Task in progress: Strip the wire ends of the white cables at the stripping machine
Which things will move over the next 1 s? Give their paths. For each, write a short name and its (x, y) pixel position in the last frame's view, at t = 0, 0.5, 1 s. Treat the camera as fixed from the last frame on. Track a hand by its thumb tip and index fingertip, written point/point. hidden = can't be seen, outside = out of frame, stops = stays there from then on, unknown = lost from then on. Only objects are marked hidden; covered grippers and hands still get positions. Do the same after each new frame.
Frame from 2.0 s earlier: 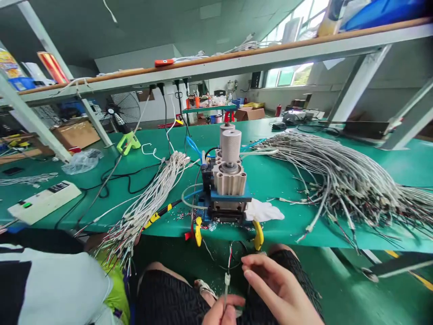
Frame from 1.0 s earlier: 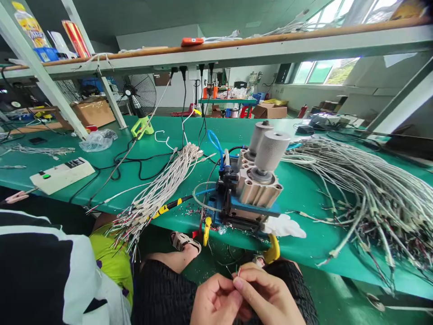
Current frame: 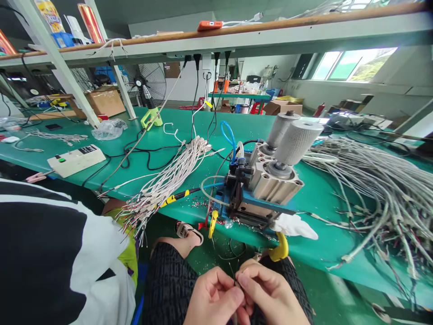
left hand: (240, 286)/(234, 294) (244, 294)/(239, 302) (249, 294)/(238, 299)
right hand: (237, 273)/(240, 291) (241, 276)/(242, 298) (247, 291)/(242, 299)

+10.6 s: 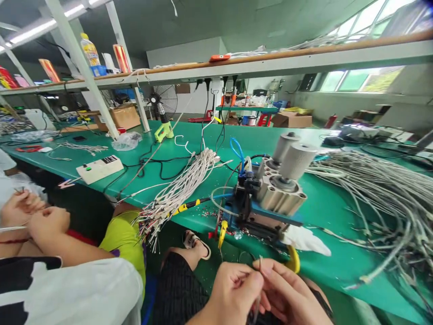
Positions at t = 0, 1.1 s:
white cable with colored wire ends: (258, 293) (250, 267)
left hand: (262, 268)/(263, 302) (255, 226)/(259, 241)
right hand: (260, 263)/(253, 273) (259, 244)/(253, 252)

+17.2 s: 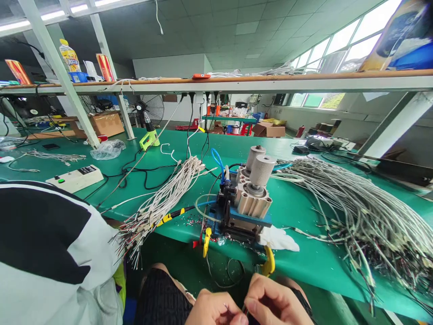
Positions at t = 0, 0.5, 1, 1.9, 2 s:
white cable with colored wire ends: hidden (246, 314) (237, 296) (239, 299) (237, 296)

